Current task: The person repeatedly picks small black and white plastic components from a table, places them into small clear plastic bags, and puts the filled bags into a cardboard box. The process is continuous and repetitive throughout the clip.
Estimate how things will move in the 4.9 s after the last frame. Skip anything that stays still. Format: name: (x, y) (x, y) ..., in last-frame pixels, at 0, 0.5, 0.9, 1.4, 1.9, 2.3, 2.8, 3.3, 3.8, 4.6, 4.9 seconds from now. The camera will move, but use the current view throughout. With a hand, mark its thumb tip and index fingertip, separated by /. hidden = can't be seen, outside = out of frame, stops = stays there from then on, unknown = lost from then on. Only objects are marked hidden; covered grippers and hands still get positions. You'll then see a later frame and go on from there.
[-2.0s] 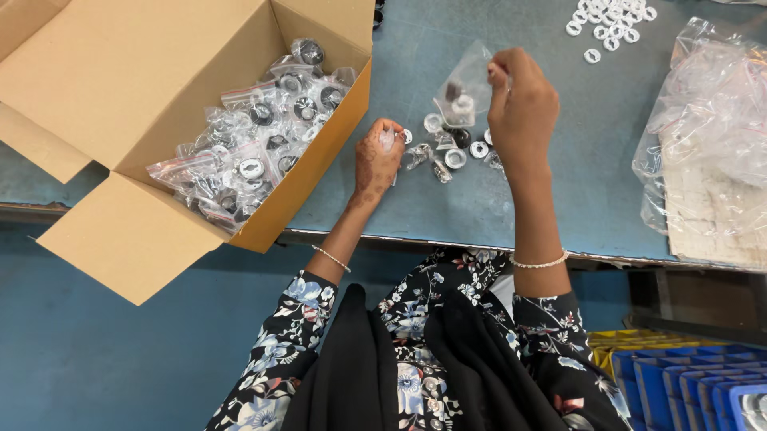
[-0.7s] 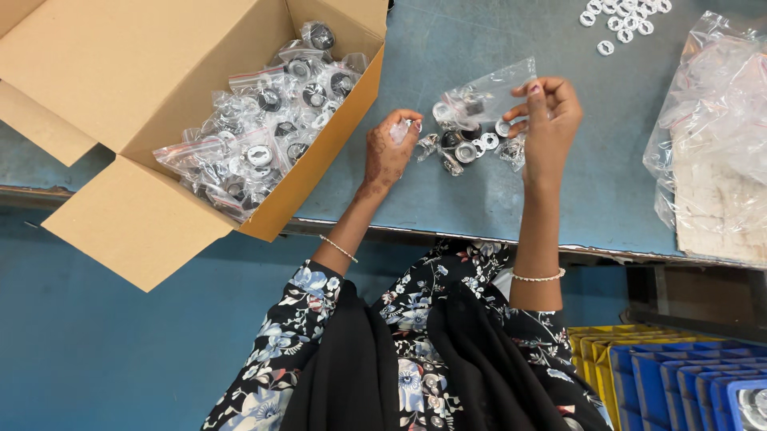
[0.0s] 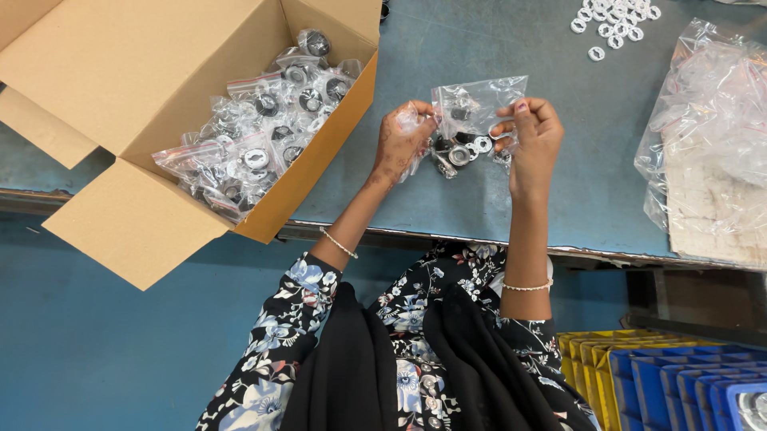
crumpled bunch of empty clear bags: (407, 122) (423, 102) (439, 137) (385, 127) (323, 139) (361, 157) (347, 173) (368, 188) (385, 205) (381, 199) (380, 197)
small clear zip bag: (479, 105) (553, 116) (445, 125) hidden hidden hidden hidden hidden hidden hidden hidden
small clear zip bag: hidden hidden hidden hidden hidden hidden (384, 130) (421, 185) (408, 204) stops
left hand: (438, 119)/(438, 116) (451, 87)/(430, 76) (440, 107)/(456, 118) (398, 115)/(424, 95) (328, 105)/(344, 117) (374, 140)/(387, 143) (370, 157)/(386, 161) (399, 193)/(404, 196) (412, 209)/(410, 212) (408, 203)/(405, 208) (405, 202)/(404, 204)
right hand: (521, 104)/(515, 109) (605, 115)/(595, 119) (457, 128)/(453, 138) (391, 106)/(399, 95) (287, 41)/(279, 30) (293, 37)/(282, 35) (386, 148)/(386, 116) (427, 200)/(435, 171) (415, 205)/(413, 204) stops

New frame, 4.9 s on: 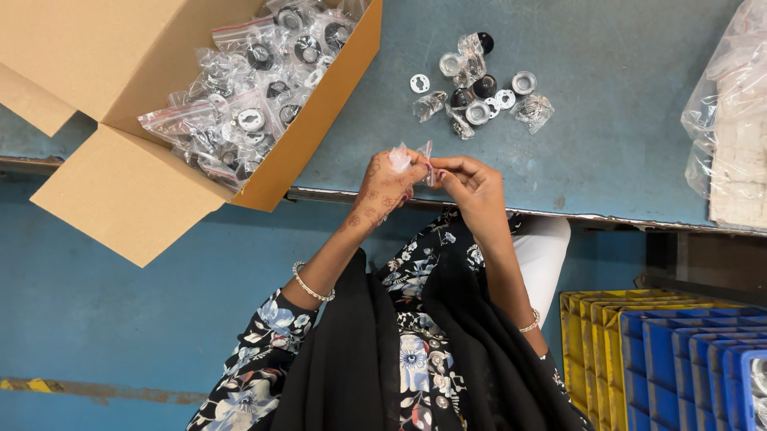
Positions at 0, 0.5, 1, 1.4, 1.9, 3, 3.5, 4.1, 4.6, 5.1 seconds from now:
crumpled bunch of empty clear bags: (399, 159) (396, 160) (397, 159) (395, 159) (393, 162) (385, 165) (383, 160) (386, 159) (386, 159) (403, 171)
left hand: (427, 165)/(425, 167) (426, 165)/(426, 167) (426, 166)/(427, 167) (422, 165)/(426, 165) (421, 167)/(421, 168) (413, 170)/(415, 171) (411, 169)/(413, 172) (411, 170)/(414, 173) (412, 171)/(416, 174) (429, 178)/(420, 179)
right hand: (441, 174)/(433, 163) (442, 175)/(434, 164) (443, 175)/(434, 164) (440, 175)/(432, 165) (437, 167)/(429, 166) (427, 172)/(424, 169) (424, 179)/(424, 169) (424, 180)/(425, 170) (427, 180)/(426, 171) (431, 172)/(426, 178)

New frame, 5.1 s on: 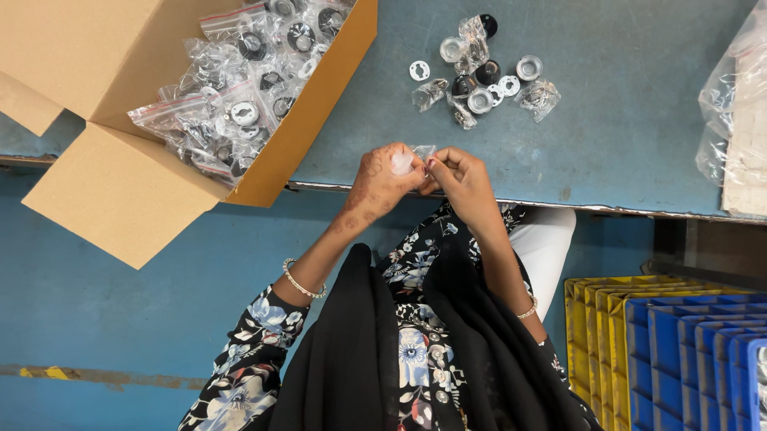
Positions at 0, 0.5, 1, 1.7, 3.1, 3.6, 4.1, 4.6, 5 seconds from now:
crumpled bunch of empty clear bags: (401, 160) (396, 149) (387, 121) (407, 124) (422, 94) (370, 138) (368, 140) (380, 97) (330, 141)
small clear zip bag: (424, 157) (421, 150) (432, 138) (456, 138) (525, 77) (506, 77) (532, 71) (423, 89) (352, 127)
bunch of small screw packets: hidden hidden hidden hidden (506, 35) (506, 35) (506, 35) (506, 35) (509, 11)
left hand: (428, 167)/(419, 168) (409, 148)/(396, 136) (416, 128)/(410, 124) (440, 143)/(439, 137) (450, 92)/(453, 89) (395, 126)/(395, 120) (392, 128)/(393, 123) (416, 82)/(414, 80) (351, 125)/(346, 136)
right hand: (431, 160)/(425, 167) (426, 164)/(427, 177) (464, 149)/(455, 138) (483, 137)/(475, 138) (537, 82)/(533, 63) (499, 103)/(511, 67) (533, 68)/(537, 81) (451, 104)/(450, 81) (500, 11)/(511, 2)

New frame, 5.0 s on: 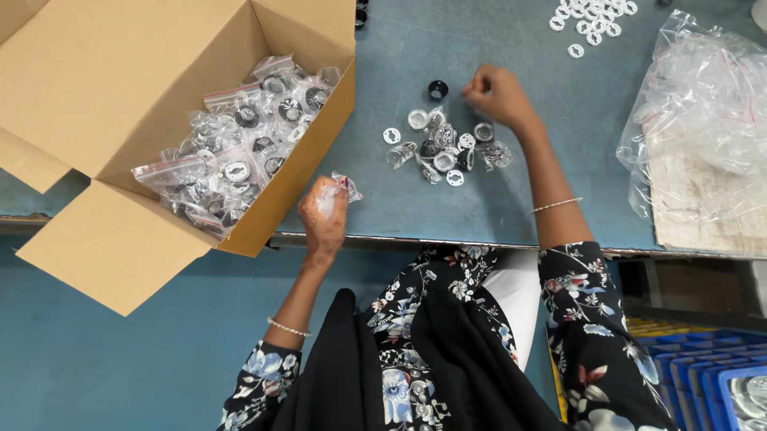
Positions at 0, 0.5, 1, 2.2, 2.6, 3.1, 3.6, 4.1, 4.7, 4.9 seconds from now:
crumpled bunch of empty clear bags: (325, 200) (336, 203) (336, 200) (336, 200) (336, 199) (340, 196) (343, 188) (345, 167) (322, 188) (327, 188)
small clear zip bag: (345, 188) (350, 188) (351, 188) (350, 187) (351, 187) (355, 180) (357, 175) (350, 157) hidden hidden
small clear zip bag: hidden hidden hidden hidden hidden hidden hidden hidden (243, 78) (255, 51)
bunch of small screw packets: (475, 93) (448, 96) (447, 132) (411, 170) (500, 153) (529, 92) outside outside outside hidden
left hand: (344, 186)/(339, 196) (352, 186)/(343, 195) (354, 184)/(344, 195) (352, 186)/(344, 192) (351, 188)/(344, 191) (355, 181)/(347, 186) (354, 166)/(354, 170) (344, 166)/(339, 138) (332, 173)/(329, 177) (342, 165)/(334, 182)
right hand: (467, 94)/(475, 87) (435, 102)/(447, 100) (442, 149)/(437, 131) (425, 177)/(420, 165) (491, 160)/(507, 145) (526, 101)/(537, 92) outside outside (239, 85)/(245, 66) (272, 25)/(294, 25)

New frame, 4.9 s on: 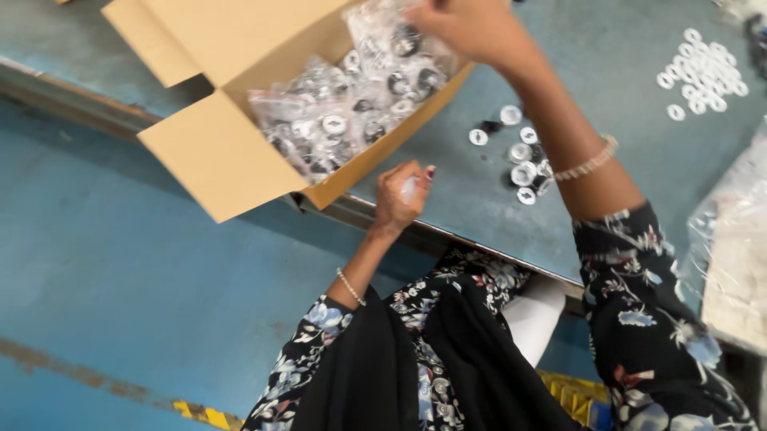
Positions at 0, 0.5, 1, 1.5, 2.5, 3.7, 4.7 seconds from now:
crumpled bunch of empty clear bags: (409, 187) (401, 189) (490, 216) (497, 199) (502, 193) (477, 181) (507, 163)
small clear zip bag: (389, 36) (481, 164) (524, 177) (532, 180) (518, 207) (564, 171) (555, 182)
left hand: (432, 170)/(417, 182) (423, 170)/(412, 184) (516, 210)/(521, 194) (518, 201)/(518, 193) (505, 197)/(506, 184) (491, 190)/(497, 186) (528, 172)/(536, 168)
right hand: (417, 18)/(435, 24) (505, 168)/(497, 160) (536, 182)/(528, 186) (522, 204)/(514, 200) (533, 223)/(533, 232) (597, 164)/(602, 162) (584, 185)/(583, 179)

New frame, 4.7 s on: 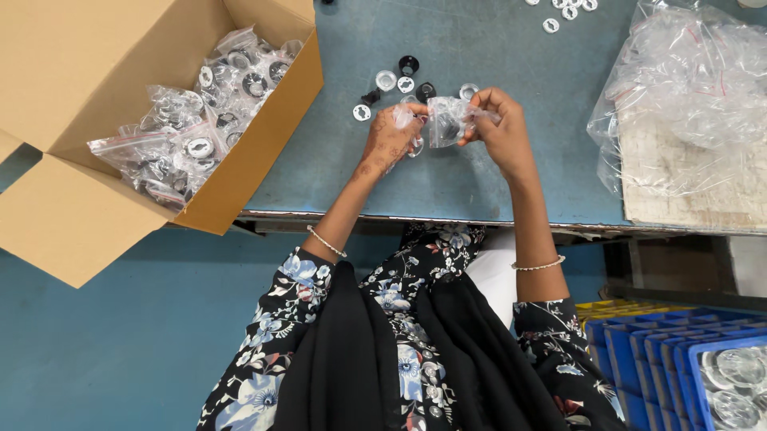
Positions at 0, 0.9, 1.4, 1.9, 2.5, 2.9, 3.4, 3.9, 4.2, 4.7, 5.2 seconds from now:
crumpled bunch of empty clear bags: (401, 119) (408, 112) (402, 103) (386, 110) (367, 119) (312, 166) (300, 176) (342, 178) (374, 169) (369, 171) (377, 173)
small clear zip bag: (449, 121) (458, 119) (468, 118) (522, 158) (384, 88) hidden hidden hidden hidden hidden hidden
small clear zip bag: hidden hidden hidden hidden hidden hidden (232, 124) (383, 167) (401, 172) (391, 183) (390, 191)
small clear screw packet: (443, 125) (451, 121) (453, 116) outside outside outside outside hidden hidden hidden hidden
left hand: (423, 120)/(430, 113) (441, 121)/(444, 117) (430, 103)/(430, 104) outside/(447, 10) (351, 76)/(380, 78) (304, 127)/(315, 128) (319, 162)/(326, 168) (369, 168)/(371, 161) (394, 176)/(395, 172) (396, 181)/(395, 184) (399, 178)/(396, 188)
right hand: (475, 113)/(470, 108) (476, 118)/(469, 112) (491, 119)/(487, 114) (554, 163)/(551, 157) (382, 109)/(377, 98) (264, 107)/(280, 120) (214, 87)/(213, 79) (396, 134)/(394, 134) (409, 145)/(411, 141) (406, 167)/(401, 172) (406, 171)/(401, 184)

